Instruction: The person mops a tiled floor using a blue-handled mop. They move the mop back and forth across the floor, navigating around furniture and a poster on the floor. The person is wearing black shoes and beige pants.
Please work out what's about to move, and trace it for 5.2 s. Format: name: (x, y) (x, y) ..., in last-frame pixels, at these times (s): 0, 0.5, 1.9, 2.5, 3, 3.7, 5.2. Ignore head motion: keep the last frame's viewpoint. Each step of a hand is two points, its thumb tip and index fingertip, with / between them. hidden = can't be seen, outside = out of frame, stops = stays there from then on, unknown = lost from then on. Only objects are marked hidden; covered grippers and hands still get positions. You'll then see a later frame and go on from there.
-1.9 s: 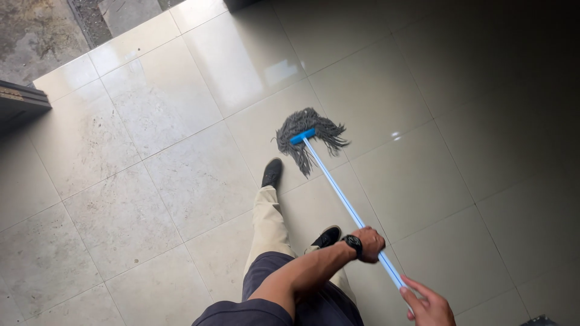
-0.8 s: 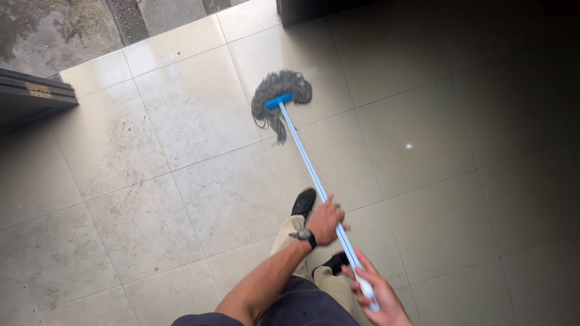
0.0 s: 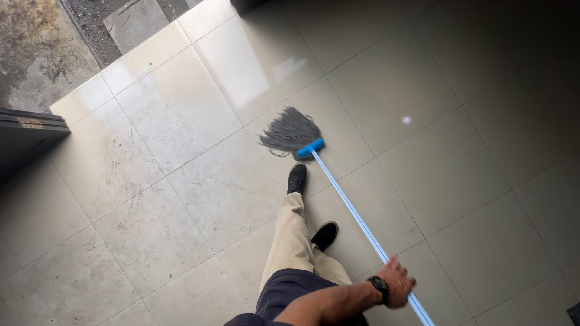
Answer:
blue-handled grey string mop: (337, 188) (329, 139) (288, 185) (167, 29) (158, 98) (289, 227) outside
left hand: (408, 294)/(410, 281) (356, 211)/(361, 209) (339, 270)/(330, 266) (218, 92)/(221, 91) (222, 157)/(220, 153) (320, 319)/(328, 312) outside

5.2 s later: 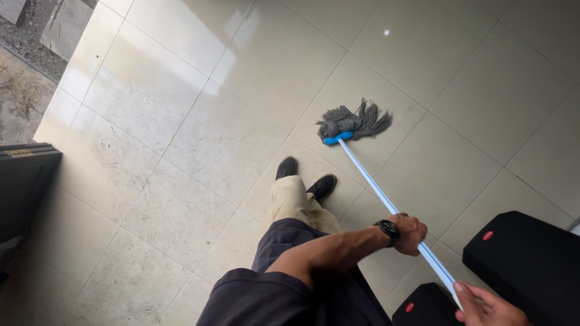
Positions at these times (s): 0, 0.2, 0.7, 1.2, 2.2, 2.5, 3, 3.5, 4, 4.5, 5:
blue-handled grey string mop: (362, 170) (316, 145) (290, 109) (367, 162) (487, 174) (532, 191) (518, 136) outside outside outside outside
left hand: (416, 250)/(413, 242) (359, 195)/(360, 190) (362, 174)/(364, 164) (417, 237)/(418, 230) (536, 245)/(534, 247) (560, 260)/(553, 252) (524, 189)/(523, 193) outside (574, 175)/(569, 169) outside outside
right hand: (444, 278)/(446, 279) (387, 221)/(387, 220) (389, 186)/(385, 180) (451, 267)/(451, 268) outside outside outside outside outside outside outside

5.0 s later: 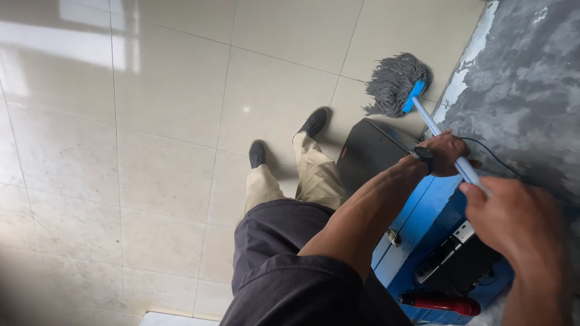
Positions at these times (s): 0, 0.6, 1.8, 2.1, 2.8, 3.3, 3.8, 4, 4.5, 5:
blue-handled grey string mop: (428, 120) (215, 163) (272, 229) (167, 242) (64, 214) (221, 261) (273, 275) (241, 265) (148, 219) (282, 256)
left hand: (481, 166)/(463, 164) (302, 175)/(298, 167) (346, 266)/(342, 253) (240, 249)/(240, 244) (150, 210)/(146, 193) (290, 274)/(285, 269) (329, 288)/(324, 283) (304, 279)/(301, 279) (231, 228)/(231, 217) (346, 290)/(342, 283)
right hand: (468, 186)/(479, 193) (283, 245)/(291, 224) outside/(347, 320) outside/(212, 310) (126, 253)/(130, 240) outside/(292, 316) outside outside (226, 281)/(224, 265) outside

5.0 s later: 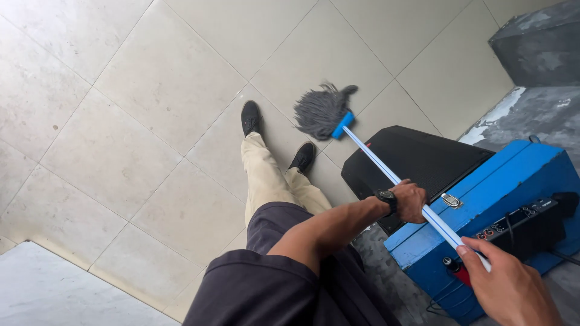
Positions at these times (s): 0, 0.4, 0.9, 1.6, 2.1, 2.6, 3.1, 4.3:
blue-handled grey string mop: (371, 156) (342, 139) (207, 23) (401, 145) (289, 109) (129, 30) outside outside
left hand: (423, 216)/(419, 209) (391, 196)/(382, 188) (274, 90)/(277, 82) (419, 205)/(415, 197) (349, 153)/(341, 155) (241, 82)/(225, 65) (147, 87)/(130, 62) outside
right hand: (459, 242)/(464, 239) (412, 231)/(413, 219) (280, 113)/(277, 103) (422, 237)/(434, 223) (359, 209)/(363, 182) (182, 116)/(195, 93) (153, 30)/(168, 29) outside

